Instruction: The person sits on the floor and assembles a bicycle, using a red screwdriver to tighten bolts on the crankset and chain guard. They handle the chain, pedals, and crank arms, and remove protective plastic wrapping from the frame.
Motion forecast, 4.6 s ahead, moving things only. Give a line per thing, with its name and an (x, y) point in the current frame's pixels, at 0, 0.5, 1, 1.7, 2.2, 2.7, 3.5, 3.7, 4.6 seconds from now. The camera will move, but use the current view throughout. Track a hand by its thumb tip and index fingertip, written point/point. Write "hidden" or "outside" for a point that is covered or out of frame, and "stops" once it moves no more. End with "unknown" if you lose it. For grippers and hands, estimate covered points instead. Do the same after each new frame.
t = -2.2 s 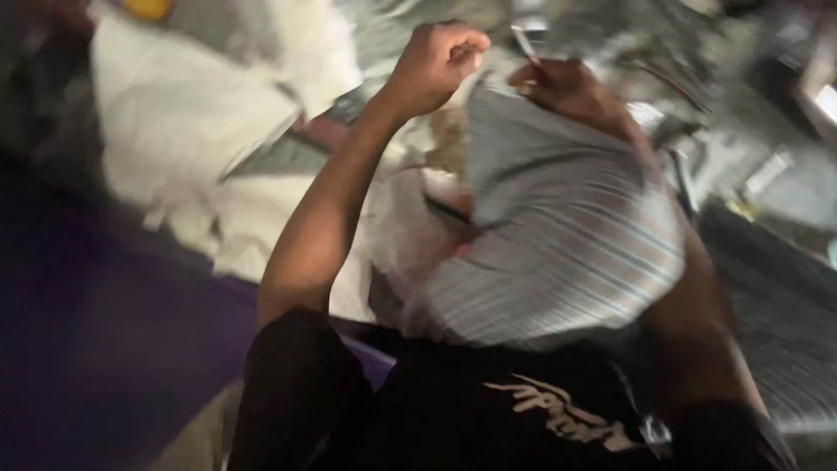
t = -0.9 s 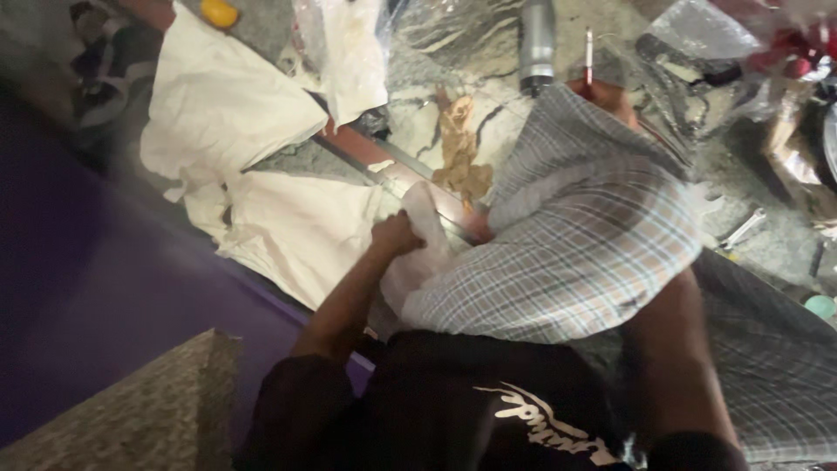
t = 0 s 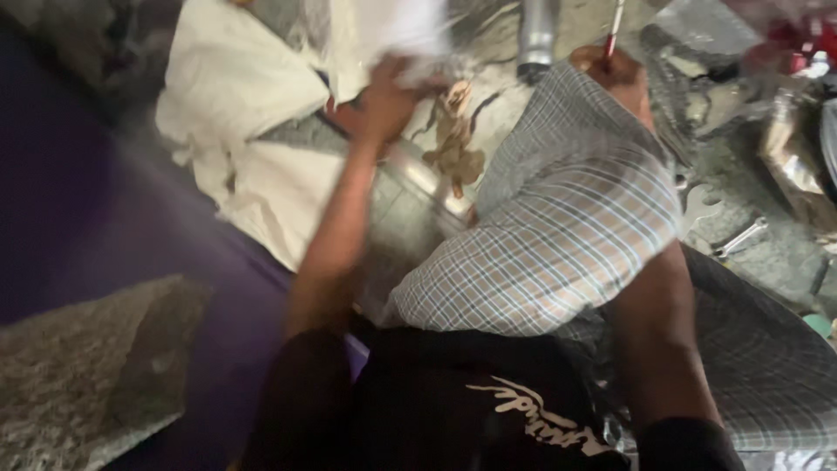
translucent white plastic bag: (408, 29) (541, 98) (541, 98) (497, 43) (413, 77) (443, 58) (476, 110) (474, 93) (483, 134)
cream cloth sack: (281, 196) (281, 196) (311, 203) (396, 132) (335, 159) stops
slim red and silver tool: (612, 33) (652, 91) (615, 84) (572, 75) (589, 63) (594, 53) (604, 47) (593, 45) (607, 60)
left hand: (427, 82)/(407, 66) (428, 151)/(437, 134) (390, 220)/(382, 214) (430, 69)/(426, 38) (322, 108)/(318, 105) (378, 37)/(373, 26) (406, 121)/(402, 114) (447, 18)/outside (505, 52)/(507, 34)
right hand: (578, 73)/(578, 70) (561, 63)/(562, 64) unknown

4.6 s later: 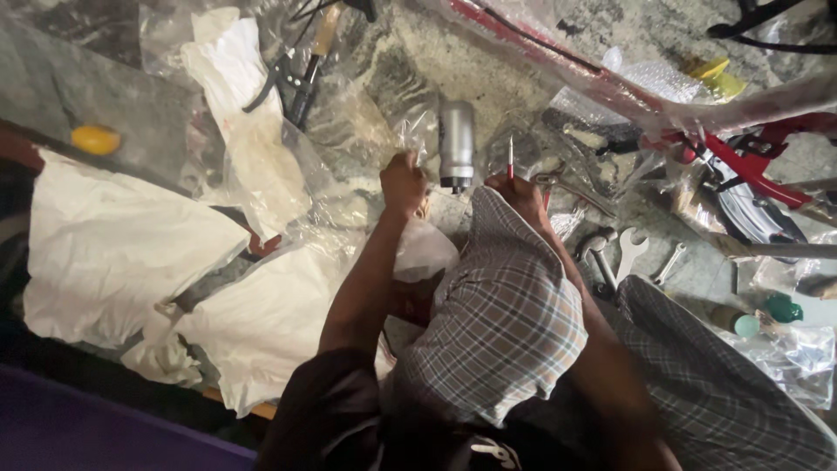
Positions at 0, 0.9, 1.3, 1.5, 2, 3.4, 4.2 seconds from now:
translucent white plastic bag: (421, 245) (607, 134) (656, 208) (617, 207) (622, 197) (542, 210) (565, 203)
slim red and silver tool: (510, 160) (604, 243) hidden hidden hidden hidden hidden
left hand: (416, 163)/(414, 147) (700, 110)/(673, 106) (788, 243)/(823, 161) (763, 150)/(747, 140) (701, 181)/(699, 153) (500, 225)/(495, 228) (510, 180)/(495, 171)
right hand: (492, 186)/(487, 187) (727, 164)/(723, 151) (784, 201)/(778, 195) (695, 216)/(742, 188) (740, 205)/(778, 174) (661, 204)/(647, 182) (665, 184)/(662, 165)

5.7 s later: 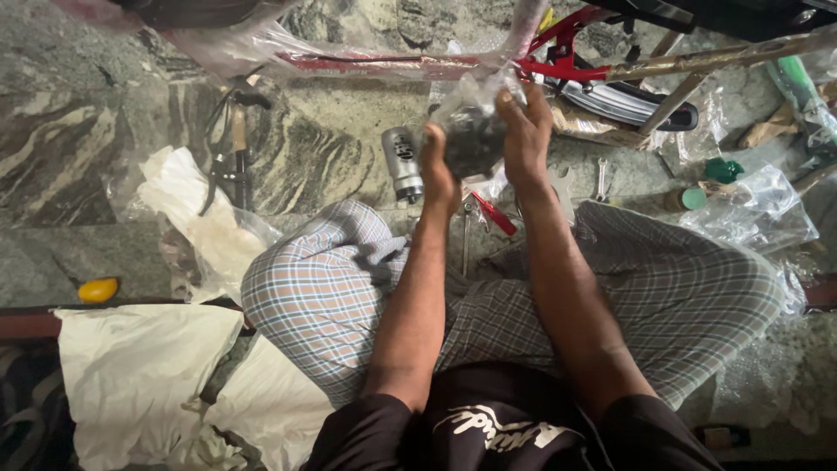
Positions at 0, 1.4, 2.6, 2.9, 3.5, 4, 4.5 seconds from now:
translucent white plastic bag: (473, 115) (450, 124) (472, 139) (483, 138) stops
red-handled screwdriver: (492, 213) (471, 198) (536, 148) (571, 168) (582, 166) (539, 166) (509, 154)
pair of black pedals with orange reflectors: (471, 141) (402, 113) (443, 105) (468, 103) (467, 101) (460, 110) (466, 126)
left hand: (440, 131)/(452, 110) (415, 111)/(404, 106) (461, 115)/(435, 97) (486, 113)/(473, 101) (486, 116)/(466, 96) (475, 132)/(460, 100) (491, 152)/(476, 122)
right hand: (508, 94)/(504, 88) (478, 204)/(488, 204) (556, 183)/(556, 155) (582, 199)/(573, 173) (581, 194)/(569, 173) (537, 190)/(530, 180) (508, 172)/(509, 159)

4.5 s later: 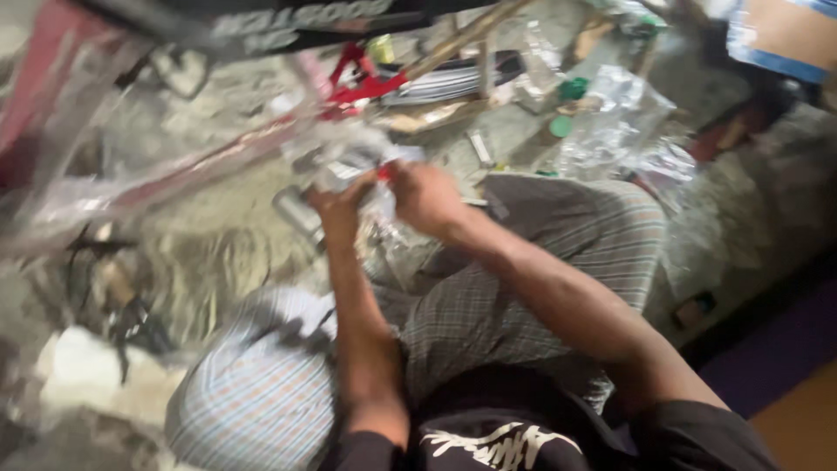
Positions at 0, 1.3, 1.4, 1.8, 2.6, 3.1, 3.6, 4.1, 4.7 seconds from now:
translucent white plastic bag: (353, 164) (400, 166) (392, 163) (382, 164) (431, 161) (384, 201) (394, 149) (381, 162) (375, 181)
red-handled screwdriver: (382, 173) hidden hidden hidden (439, 227) stops
pair of black pedals with orange reflectors: (337, 164) (378, 158) (370, 160) (364, 163) (431, 186) (379, 206) (390, 143) (376, 166) (370, 188)
left hand: (373, 173)/(345, 155) (364, 175)/(362, 155) (388, 181)/(375, 155) (400, 176)/(373, 156) (432, 215)/(420, 201) (324, 199)/(334, 195) (322, 197)/(332, 195) (320, 205)/(324, 198) (309, 194)/(306, 204)
right hand: (393, 186)/(388, 174) (396, 146)/(391, 147) (392, 156)/(386, 150) (388, 164)/(376, 150) (440, 95)/(446, 91) (431, 224)/(425, 204) (448, 195)/(450, 192) (450, 220)/(455, 218) (460, 241)/(465, 240)

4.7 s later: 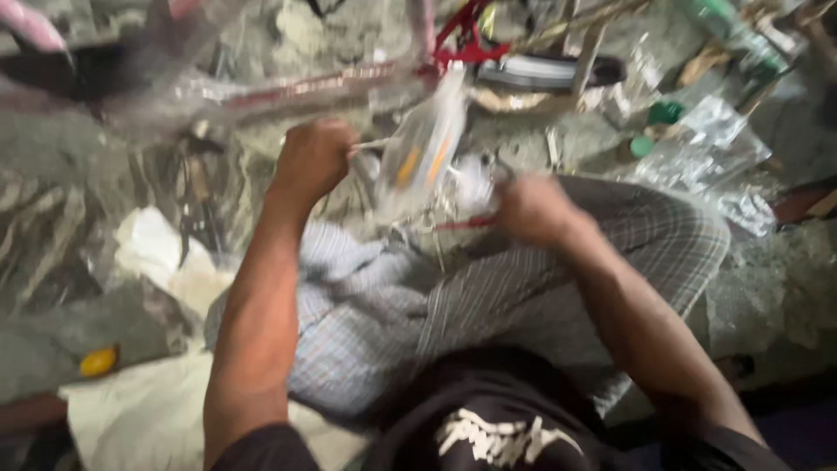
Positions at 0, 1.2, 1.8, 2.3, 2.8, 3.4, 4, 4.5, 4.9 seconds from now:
translucent white plastic bag: (425, 154) (420, 202) (386, 145) (383, 171) (361, 133) (355, 120) (354, 112) (330, 123) (316, 80)
pair of black pedals with orange reflectors: (418, 160) (416, 206) (376, 162) (378, 175) (357, 163) (357, 141) (358, 123) (336, 144) hidden
left hand: (361, 152)/(355, 160) (336, 146)/(334, 149) (332, 135)/(335, 146) (349, 148)/(345, 150) (342, 111)/(352, 102) (349, 54)/(347, 63) (302, 34)/(304, 29) (310, 98)/(298, 90) (331, 98)/(321, 94)
right hand: (491, 232)/(495, 234) (510, 221)/(501, 212) (444, 131)/(425, 108) (402, 104)/(405, 113) (369, 133)/(367, 139) (361, 96)/(361, 98) (358, 118)/(354, 116) (335, 119)/(325, 108) (315, 75)/(309, 69)

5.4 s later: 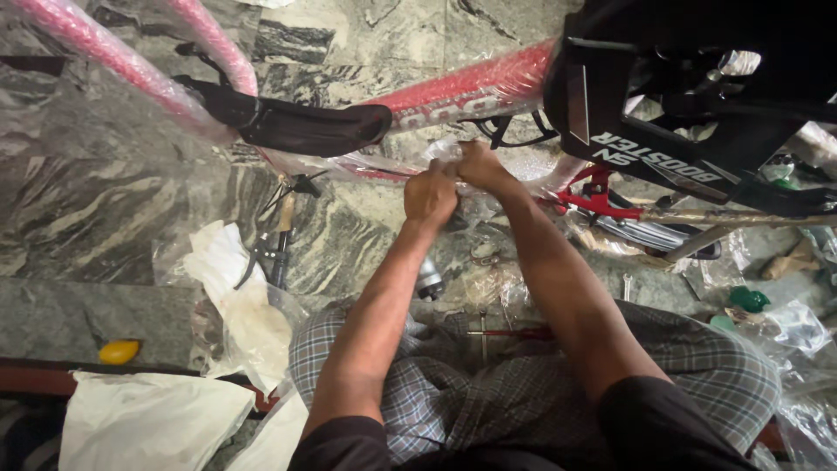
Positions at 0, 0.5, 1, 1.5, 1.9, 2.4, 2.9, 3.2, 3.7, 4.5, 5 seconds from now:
translucent white plastic bag: (451, 164) (459, 193) (465, 191) (454, 206) (456, 182) (456, 197) (461, 190) (458, 188) hidden hidden hidden
silver water bottle with black cap: (428, 275) (428, 275) (428, 275) (428, 275) (428, 275) (428, 275) (428, 275) (428, 275) (428, 275) (413, 269) (467, 269)
left hand: (450, 176)/(450, 176) (461, 182)/(460, 185) (431, 176)/(430, 174) (446, 196)/(446, 193) (443, 164)/(442, 167) (438, 180)/(438, 176) (451, 190)/(451, 178) (449, 177)/(453, 165) (430, 155)/(431, 148) (429, 256)/(394, 257) (446, 260)/(432, 230)
right hand: (450, 167)/(457, 153) (455, 192)/(464, 170) (501, 199)/(497, 194) (466, 195)/(463, 191) (462, 161)/(459, 158) (446, 175)/(452, 160) (465, 165)/(472, 144) (460, 197)/(463, 186) (462, 197)/(465, 196) (499, 184)/(494, 181) (488, 192)/(487, 186)

